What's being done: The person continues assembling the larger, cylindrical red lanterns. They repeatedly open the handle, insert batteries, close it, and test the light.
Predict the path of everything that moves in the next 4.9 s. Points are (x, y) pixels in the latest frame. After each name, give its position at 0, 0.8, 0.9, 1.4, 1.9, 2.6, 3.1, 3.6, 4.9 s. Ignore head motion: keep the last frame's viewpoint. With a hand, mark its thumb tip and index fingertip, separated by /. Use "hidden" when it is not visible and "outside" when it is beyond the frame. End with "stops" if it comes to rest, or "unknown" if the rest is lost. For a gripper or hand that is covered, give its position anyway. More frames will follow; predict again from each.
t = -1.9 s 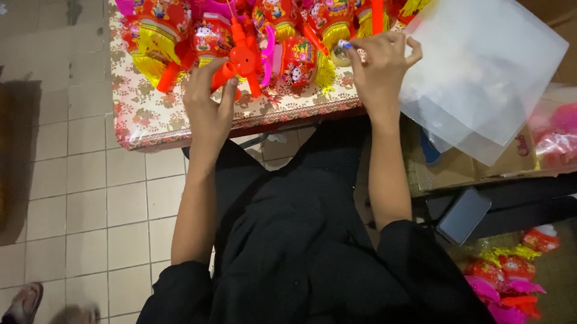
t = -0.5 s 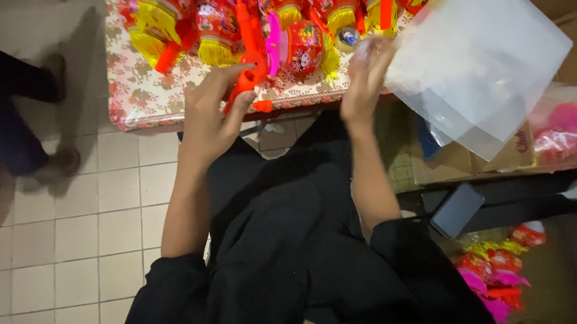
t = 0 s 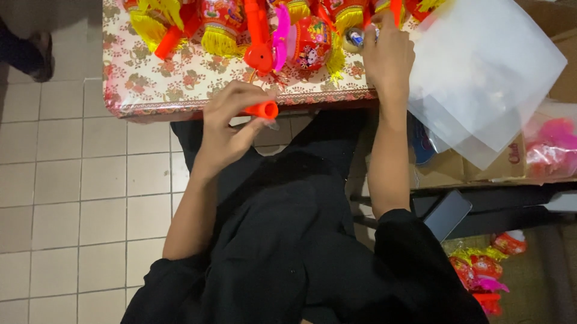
red tubular lantern handle: (260, 110) (257, 131) (253, 127) (234, 107) (226, 103) (231, 104) (237, 109) (235, 119) (234, 98)
left hand: (272, 117)/(274, 97) (268, 124)/(262, 115) (265, 122)/(257, 112) (256, 110)/(249, 86) (241, 110)/(238, 86) (244, 109)/(237, 91) (243, 110)/(242, 101) (231, 103)/(242, 130) (243, 104)/(242, 90)
right hand: (372, 25)/(375, 23) (360, 30)/(357, 30) (357, 29)/(362, 28) (270, 110)/(266, 108) (266, 89)/(262, 82) (264, 99)/(262, 84) (257, 108)/(254, 101) (253, 116)/(248, 112) (251, 103)/(246, 82)

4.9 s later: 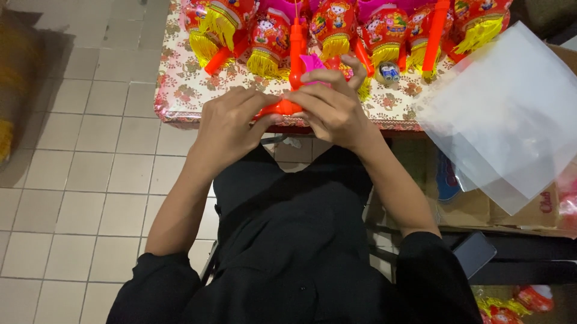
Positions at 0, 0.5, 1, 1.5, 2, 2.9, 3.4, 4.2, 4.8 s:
red tubular lantern handle: (270, 109) (266, 110) (273, 112) (272, 106) (255, 124) (273, 101) (272, 95) stops
left hand: (277, 116)/(279, 102) (279, 116)/(277, 103) (271, 117)/(274, 123) (283, 116)/(278, 95) (272, 102)/(269, 137) (279, 115)/(267, 89) (281, 106)/(261, 82) (277, 101)/(266, 87) (275, 99)/(264, 90)
right hand: (286, 115)/(284, 96) (284, 118)/(282, 101) (284, 115)/(282, 111) (291, 100)/(289, 95) (281, 120)/(281, 107) (294, 102)/(297, 88) (294, 91)/(299, 79) (293, 95)/(297, 80) (288, 96)/(295, 82)

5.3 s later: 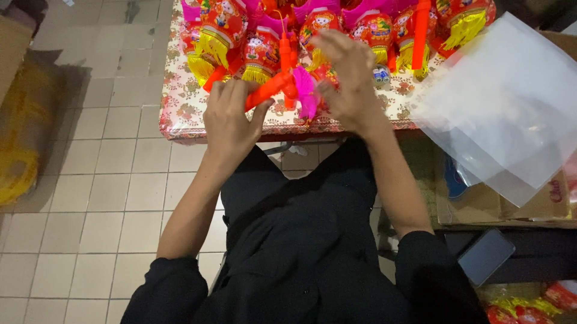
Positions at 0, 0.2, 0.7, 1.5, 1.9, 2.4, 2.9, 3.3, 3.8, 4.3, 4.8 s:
small red lantern with pink roof and yellow tassel: (323, 86) (322, 86) (327, 77) (284, 80) (263, 94) (280, 99) (270, 103) (266, 103) (272, 107) (265, 104) (262, 113)
red tubular lantern handle: (265, 91) (253, 86) (236, 78) (231, 75) (209, 87) (226, 92) (228, 85) (225, 84) (227, 78) hidden hidden
left hand: (271, 98)/(256, 91) (260, 92)/(252, 69) (241, 85)/(247, 93) (247, 90)/(264, 67) (213, 104)/(239, 72) (237, 106)/(254, 85) (240, 109)/(253, 79) (236, 105)/(249, 73) (255, 112)/(254, 75) (232, 97)/(269, 81) (235, 101)/(269, 79)
right hand: (319, 81)/(313, 40) (324, 91)/(316, 56) (311, 105)/(321, 47) (299, 110)/(303, 59) (272, 126)/(286, 82) (298, 123)/(307, 83) (276, 133)/(271, 110) (272, 129)/(296, 73) (268, 135)/(281, 102) (264, 137)/(291, 87) (273, 151)/(274, 101)

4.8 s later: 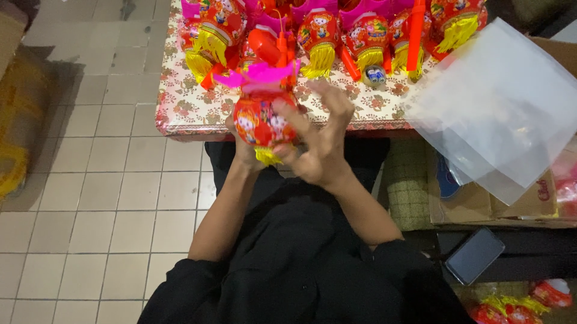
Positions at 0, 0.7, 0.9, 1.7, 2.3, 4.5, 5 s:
small red lantern with pink roof and yellow tassel: (265, 117) (291, 102) (285, 106) (343, 95) (383, 89) (418, 158) (422, 109)
red tubular lantern handle: hidden (249, 93) (234, 82) (296, 91) (348, 81) (397, 143) (398, 100)
left hand: (236, 103)/(271, 82) (257, 116)/(263, 78) (260, 119)/(258, 75) (308, 110)/(302, 85) (370, 100)/(356, 70) (413, 149)/(411, 141) (411, 100)/(417, 101)
right hand: (275, 154)/(277, 105) (277, 127)/(306, 88) (270, 137)/(312, 86) (358, 111)/(386, 71) (364, 116)/(431, 99) outside unknown

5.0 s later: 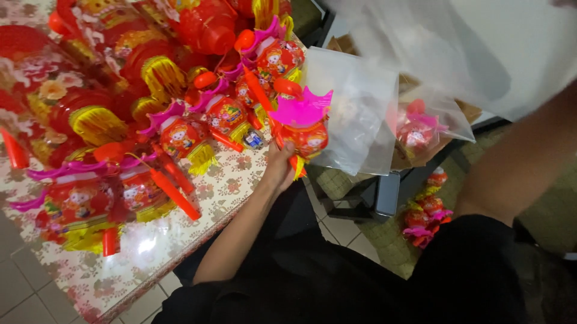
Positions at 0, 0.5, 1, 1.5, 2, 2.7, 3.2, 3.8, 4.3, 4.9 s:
small red lantern with pink roof and yellow tassel: (303, 132) (288, 128) (241, 160) (247, 164) (238, 157) (245, 129) (253, 154) (241, 163) (248, 132) (259, 136)
red tubular lantern handle: (278, 135) (260, 132) (211, 164) (205, 164) (200, 164) (216, 149) (206, 157) (211, 155) (214, 123) (219, 118)
clear plastic bag: hidden hidden (286, 131) (287, 124) (291, 135) (294, 133) (295, 124) (302, 128) (294, 86) (309, 101)
left hand: (290, 136)/(293, 122) (267, 139)/(279, 111) (217, 171)/(234, 136) (223, 166)/(230, 133) (233, 182)/(218, 161) (242, 145)/(238, 124) (247, 169)/(231, 139) (246, 183)/(233, 142) (251, 139)/(229, 105) (230, 139)/(226, 116)

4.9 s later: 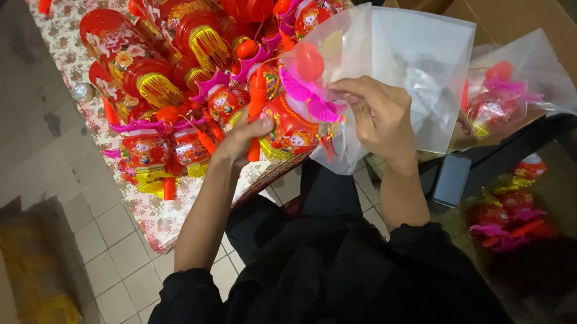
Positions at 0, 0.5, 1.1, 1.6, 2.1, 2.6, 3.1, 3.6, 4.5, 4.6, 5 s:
small red lantern with pink roof and yellow tassel: (296, 122) (295, 131) (270, 113) (270, 117) (277, 130) (254, 151) (250, 166) (281, 147) (312, 160) (313, 160) (297, 181)
red tubular lantern handle: (257, 103) (262, 117) (237, 104) (258, 90) (273, 94) (245, 116) hidden hidden hidden hidden hidden
clear plastic bag: (338, 86) (331, 109) (286, 101) (291, 107) (295, 158) (253, 156) (260, 156) (280, 127) (303, 146) (303, 145) (289, 146)
left hand: (265, 124)/(266, 102) (275, 135)/(286, 97) (270, 112)/(251, 106) (276, 97)/(230, 56) (255, 105)/(255, 84) (246, 100)/(244, 99) (249, 120)/(239, 97) (238, 149)/(233, 134) (264, 156)/(270, 151) (266, 156)/(272, 151) (233, 138)/(235, 141)
right hand: (349, 86)/(331, 88) (354, 80)/(338, 86) (307, 101)/(298, 104) (291, 104)/(274, 101) (304, 93)/(296, 87) (283, 144)/(275, 139) (262, 132)/(266, 121) (311, 92)/(316, 99) (330, 105)/(325, 111) (332, 104)/(326, 110) (335, 110)/(338, 115)

